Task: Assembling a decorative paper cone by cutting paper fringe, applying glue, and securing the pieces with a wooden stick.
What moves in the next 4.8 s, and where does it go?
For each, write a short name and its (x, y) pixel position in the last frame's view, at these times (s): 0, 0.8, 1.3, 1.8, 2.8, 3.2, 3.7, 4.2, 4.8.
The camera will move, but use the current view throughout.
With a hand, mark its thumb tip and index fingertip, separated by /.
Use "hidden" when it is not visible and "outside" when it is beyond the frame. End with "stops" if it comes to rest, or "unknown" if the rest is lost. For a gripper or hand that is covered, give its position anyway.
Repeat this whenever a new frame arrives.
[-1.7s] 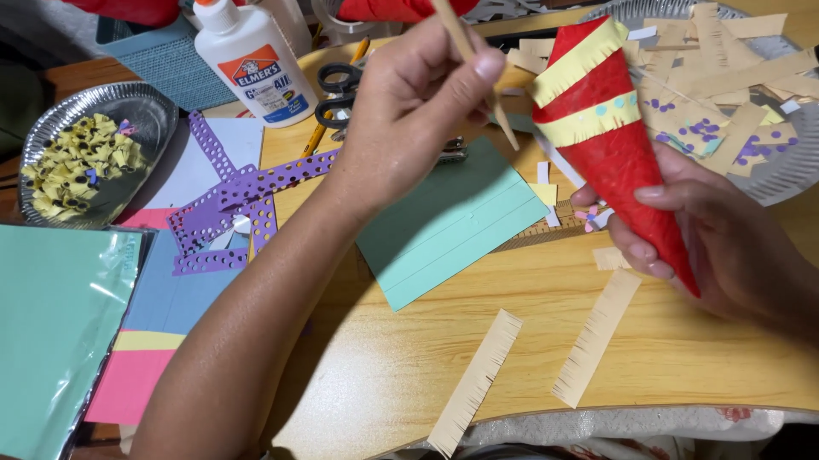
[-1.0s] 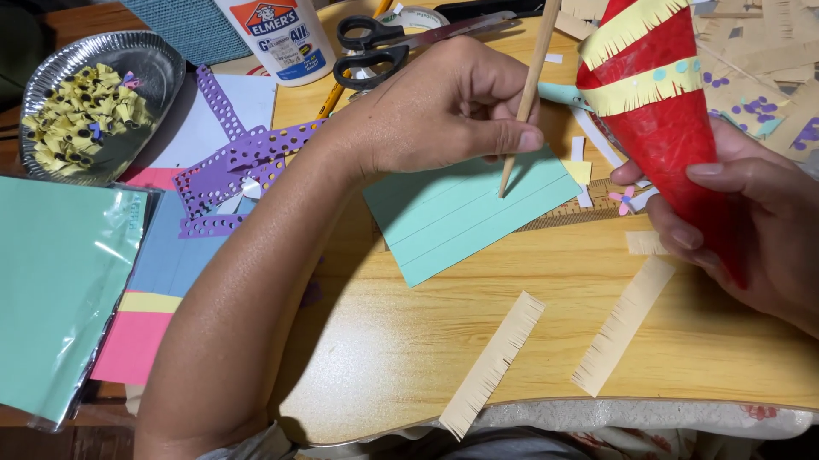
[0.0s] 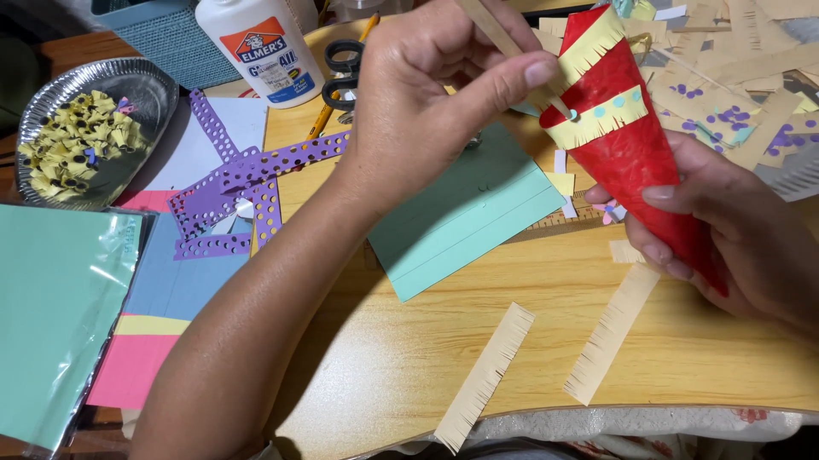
red paper cone with yellow fringe: (623, 144) (624, 143) (624, 145) (625, 144) (625, 144) (631, 136) (664, 102) stops
wooden stick: (509, 49) (512, 54) (512, 55) (517, 54) (519, 58) (484, 28) outside outside outside
left hand: (553, 64)/(533, 71) (569, 92)/(567, 96) (573, 92)/(571, 95) (572, 88)/(571, 93) (560, 77)/(540, 82) (514, 11)/(501, 31) (504, 13)/(487, 33) (507, 21)/(487, 38) (507, 21)/(490, 42)
right hand: (653, 193)/(610, 165) (646, 192)/(610, 173) (648, 193)/(606, 169) (650, 192)/(608, 163) (650, 192)/(608, 168) (660, 198)/(608, 142) (654, 184)/(647, 115) (654, 183)/(646, 114) (680, 184)/(633, 123)

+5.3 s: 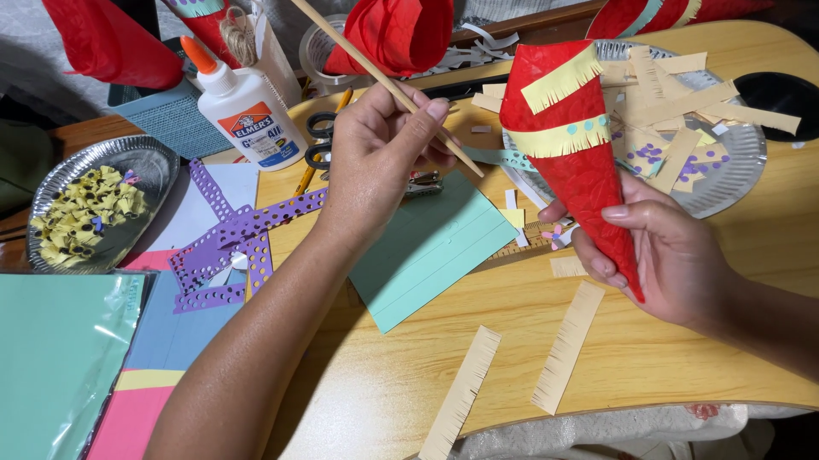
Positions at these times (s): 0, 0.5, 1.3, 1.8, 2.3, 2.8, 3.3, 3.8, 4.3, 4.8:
red paper cone with yellow fringe: (576, 160) (572, 161) (632, 130) (679, 111) (669, 108) (641, 124) (643, 135) (615, 143) (594, 159) (636, 142)
wooden stick: (386, 84) (375, 78) (484, 130) (532, 134) (575, 241) (557, 237) (456, 141) (388, 107) (401, 135) (546, 235)
left hand: (441, 105)/(431, 118) (412, 85)/(406, 79) (500, 168)/(476, 101) (539, 185)/(543, 137) (570, 282)/(580, 221) (558, 275)/(561, 226) (484, 155)/(463, 168) (414, 103)/(396, 115) (420, 126)/(420, 149) (528, 294)/(545, 232)
right hand: (607, 215)/(560, 188) (602, 222)/(558, 183) (638, 194)/(612, 146) (677, 177)/(648, 119) (677, 172)/(643, 120) (657, 183)/(627, 137) (671, 182)/(619, 150) (628, 207)/(598, 216) (598, 226)/(582, 187) (616, 206)/(613, 145)

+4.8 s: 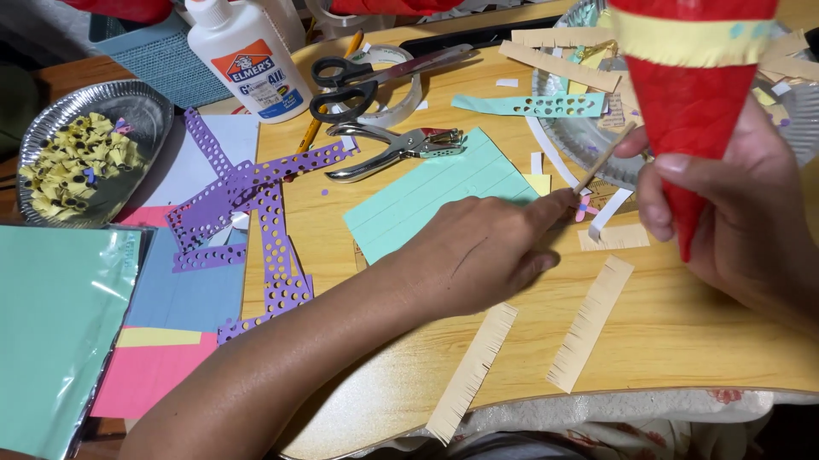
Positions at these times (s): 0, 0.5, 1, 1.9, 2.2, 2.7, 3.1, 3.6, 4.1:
red paper cone with yellow fringe: (691, 89) (639, 100) (623, 107) (614, 128) (610, 130) (607, 129) (604, 135) stops
wooden stick: (572, 195) (527, 235) stops
Elmer's glue bottle: (248, 61) (248, 61) (248, 61) outside outside outside outside outside outside
left hand: (546, 259)/(570, 193) outside (165, 14)/(259, 45) outside outside unknown
right hand: (659, 164)/(660, 94) (629, 174)/(619, 109) (612, 175)/(607, 105) (610, 195)/(595, 159) (612, 191)/(597, 169) (614, 186)/(592, 178) (610, 189)/(590, 170) stops

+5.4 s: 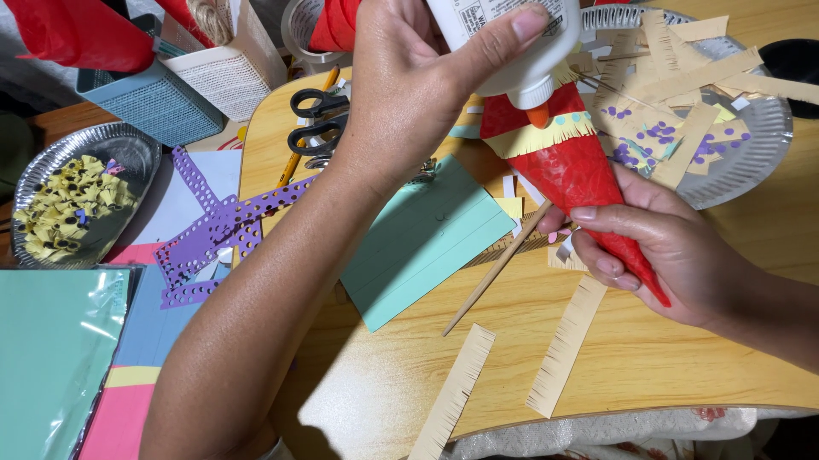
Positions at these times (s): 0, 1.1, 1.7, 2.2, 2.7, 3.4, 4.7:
Elmer's glue bottle: (504, 32) (388, 47) (406, 49) (406, 51) (398, 46) stops
left hand: (541, 12)/(506, 10) (428, 61)/(391, 30) (451, 77)/(404, 33) (454, 81)/(414, 44) (442, 71)/(395, 36) (439, 74)/(391, 39) (447, 79)/(399, 42)
right hand: (577, 215)/(556, 201) (584, 221)/(568, 224) (571, 222)/(560, 219) (571, 220)/(560, 223) (572, 220)/(560, 221) (581, 212)/(557, 228) (579, 212)/(556, 244)

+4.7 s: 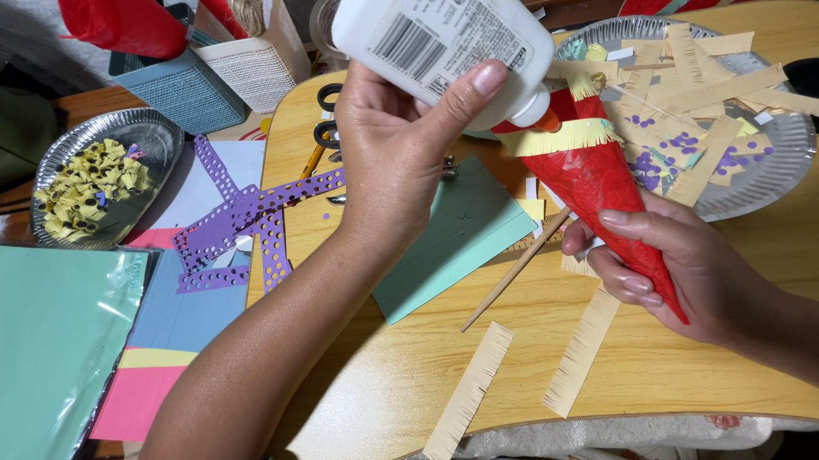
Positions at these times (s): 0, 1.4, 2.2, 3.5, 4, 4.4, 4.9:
Elmer's glue bottle: (444, 46) (436, 42) (382, 28) (426, 40) (428, 40) (434, 42) (388, 31)
left hand: (492, 75)/(446, 38) (491, 71)/(435, 42) (410, 24)/(380, 13) (473, 62)/(422, 32) (481, 65)/(426, 33) (488, 70)/(429, 39) (424, 34)/(386, 22)
right hand: (603, 216)/(577, 247) (608, 215)/(586, 251) (611, 229)/(567, 202) (590, 235)/(583, 252) (591, 233)/(582, 254) (591, 233)/(580, 253) (597, 225)/(582, 254)

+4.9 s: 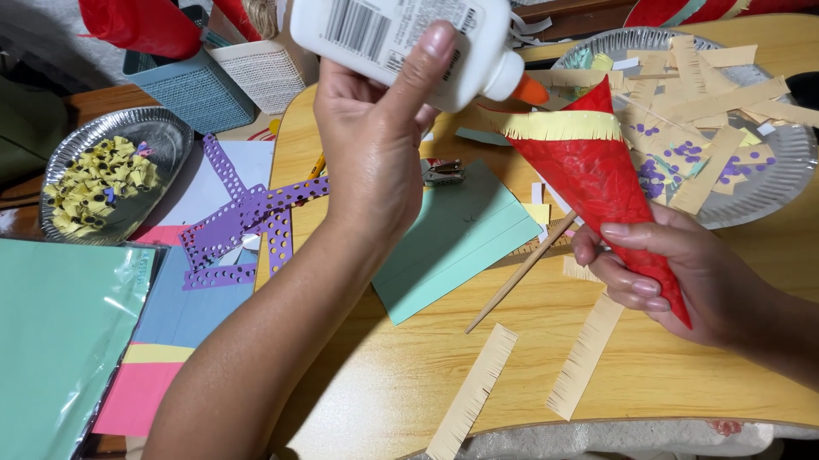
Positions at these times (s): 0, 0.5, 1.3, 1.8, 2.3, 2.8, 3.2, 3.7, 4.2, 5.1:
Elmer's glue bottle: (404, 36) (435, 39) (401, 38) (421, 39) (425, 43) (389, 36) (416, 42) (418, 44) (370, 28) (254, 95)
left hand: (440, 39)/(402, 27) (486, 64)/(432, 31) (442, 40)/(400, 31) (465, 55)/(422, 33) (473, 62)/(422, 38) (432, 35)/(393, 35) (461, 54)/(415, 38) (466, 58)/(417, 41) outside (281, 129)/(290, 133)
right hand: (603, 230)/(588, 259) (604, 228)/(590, 262) (607, 223)/(592, 261) (617, 216)/(593, 264) (615, 216)/(593, 265) (620, 213)/(594, 262) (624, 212)/(596, 262) (625, 214)/(595, 264) (620, 211)/(594, 261) (598, 254)/(587, 219)

